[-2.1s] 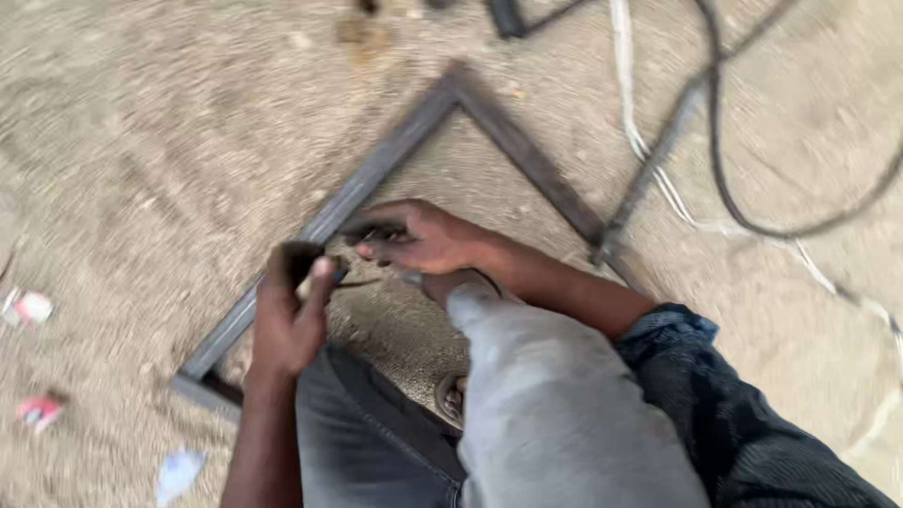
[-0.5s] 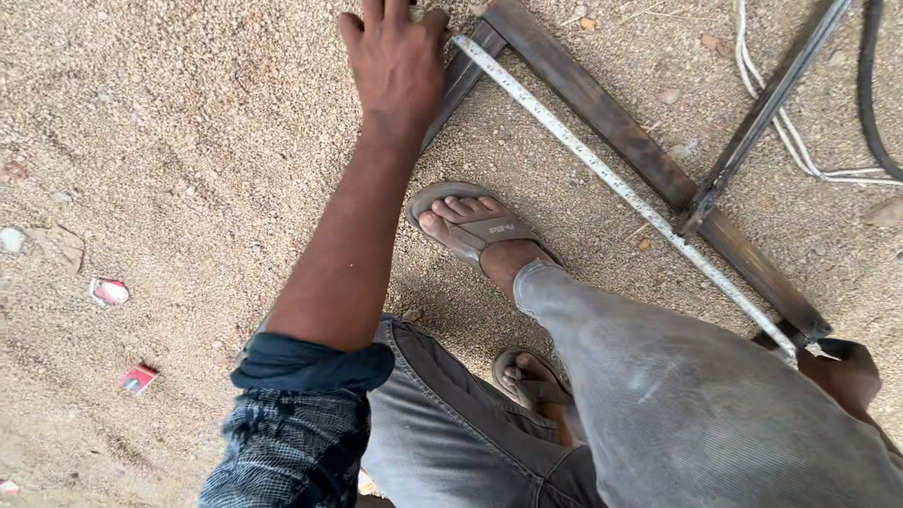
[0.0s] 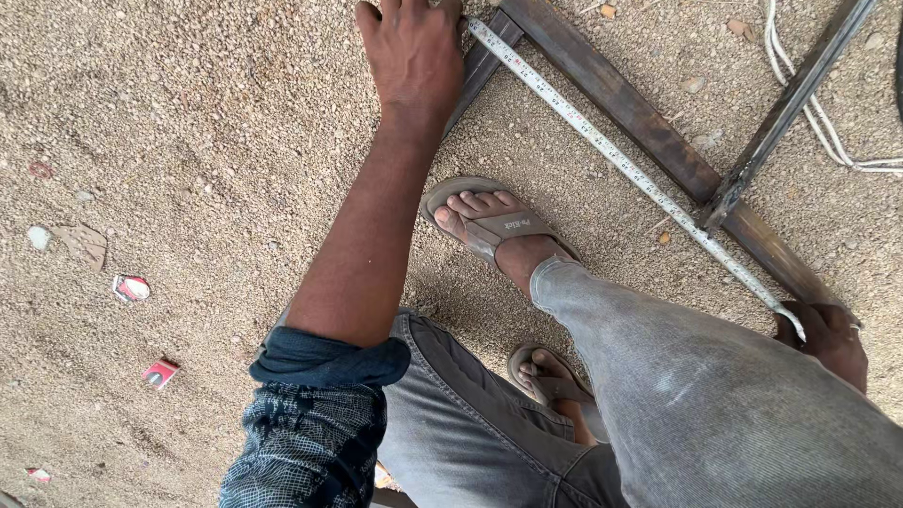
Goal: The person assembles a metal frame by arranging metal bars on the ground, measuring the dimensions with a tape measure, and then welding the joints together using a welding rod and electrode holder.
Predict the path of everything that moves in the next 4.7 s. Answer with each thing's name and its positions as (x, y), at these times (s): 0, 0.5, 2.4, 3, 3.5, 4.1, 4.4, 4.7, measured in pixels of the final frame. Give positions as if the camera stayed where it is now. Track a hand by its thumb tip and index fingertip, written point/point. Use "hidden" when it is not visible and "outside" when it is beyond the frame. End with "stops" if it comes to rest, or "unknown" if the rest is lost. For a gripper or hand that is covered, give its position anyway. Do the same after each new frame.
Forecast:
blue tape measure: (624, 164) (618, 160) (430, 194) (405, 214) (408, 207) (407, 207) (591, 119) (594, 179)
gray square metal bar: (466, 85) (466, 85) (466, 85) (466, 85) (466, 85) (466, 85) (466, 85) (371, 217)
left hand: (435, 20)/outside (454, 29)/(448, 12) (385, 246)/(400, 243) (378, 242)/(403, 236) (381, 239)/(392, 236) (391, 235)/(399, 232) (454, 237)/(440, 230) (428, 190)/(375, 151)

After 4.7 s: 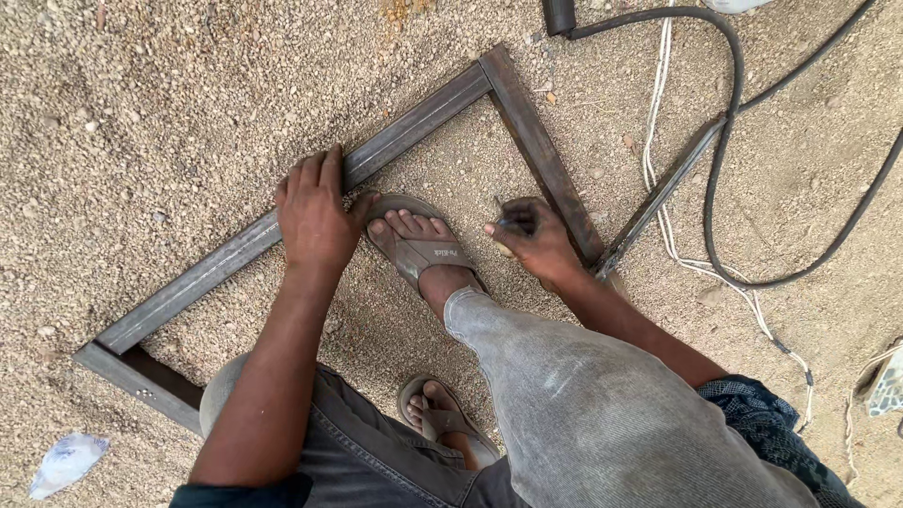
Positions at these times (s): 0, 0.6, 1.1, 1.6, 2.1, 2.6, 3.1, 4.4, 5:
blue tape measure: (514, 226) (497, 262) stops
electrode holder with welding rod: (559, 16) (559, 16) outside (629, 60) (739, 168) (689, 278) (670, 269) (698, 270) (726, 243)
gray square metal bar: (293, 212) (293, 206) (288, 204) (292, 199) (298, 198) (298, 196) (300, 197) (307, 191) (320, 178)
left hand: (374, 195)/(331, 142) (354, 176)/(342, 139) (346, 176)/(339, 135) (351, 175)/(342, 130) (362, 186)/(345, 130) (360, 177)/(345, 132) (359, 178)/(344, 134) (378, 188)/(343, 133) (372, 160)/(356, 127)
right hand: (484, 229)/(503, 210) (570, 73)/(582, 64) outside outside (686, 220)/(730, 160) (641, 320)/(701, 261) (635, 314)/(689, 251) (651, 314)/(709, 255) (675, 286)/(735, 247)

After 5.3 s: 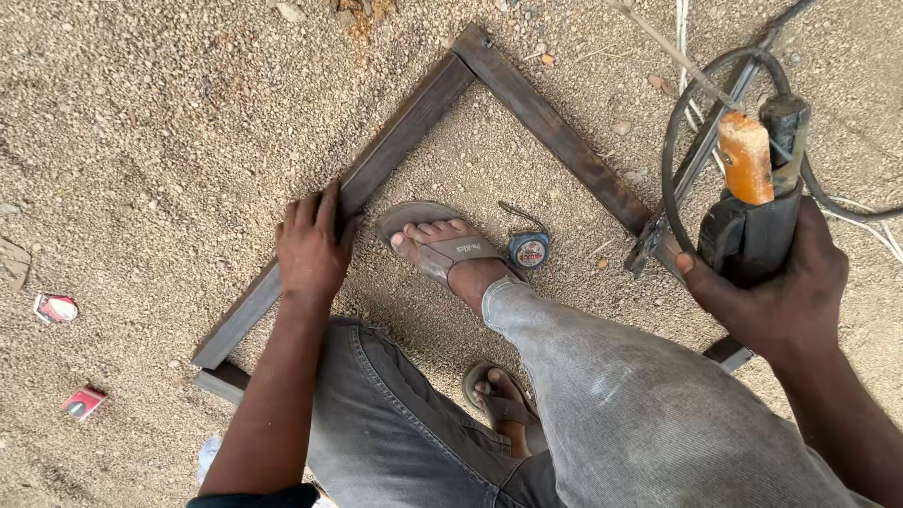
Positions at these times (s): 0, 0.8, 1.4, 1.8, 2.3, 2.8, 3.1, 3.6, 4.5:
electrode holder with welding rod: (758, 195) (745, 193) (737, 216) (712, 247) (718, 239) (712, 239) (691, 242) (678, 239) (666, 241)
right hand: (685, 262)/(754, 207) (675, 259)/(738, 206) (673, 272)/(736, 218) (667, 296)/(727, 222) (668, 291)/(729, 218) (668, 294)/(723, 217) (665, 310)/(715, 225) (646, 298)/(691, 219) (627, 294)/(674, 214)

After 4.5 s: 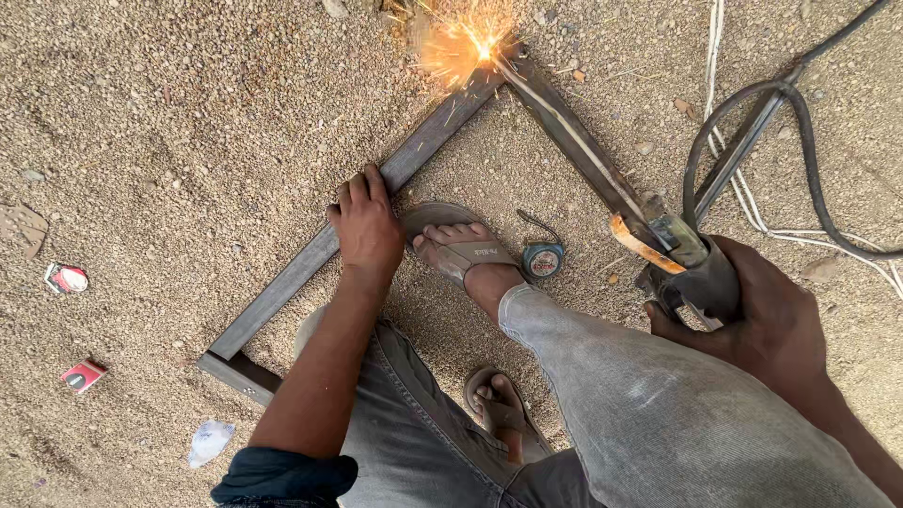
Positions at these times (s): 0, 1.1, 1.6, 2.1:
electrode holder with welding rod: (691, 262) (690, 263) (640, 124) hidden
left hand: (381, 210)/(366, 165) (385, 207)/(366, 165) (398, 217)/(364, 163) (406, 222)/(365, 165)
right hand: (648, 311)/(701, 236) (644, 317)/(697, 238) (643, 171)/(684, 109) unknown

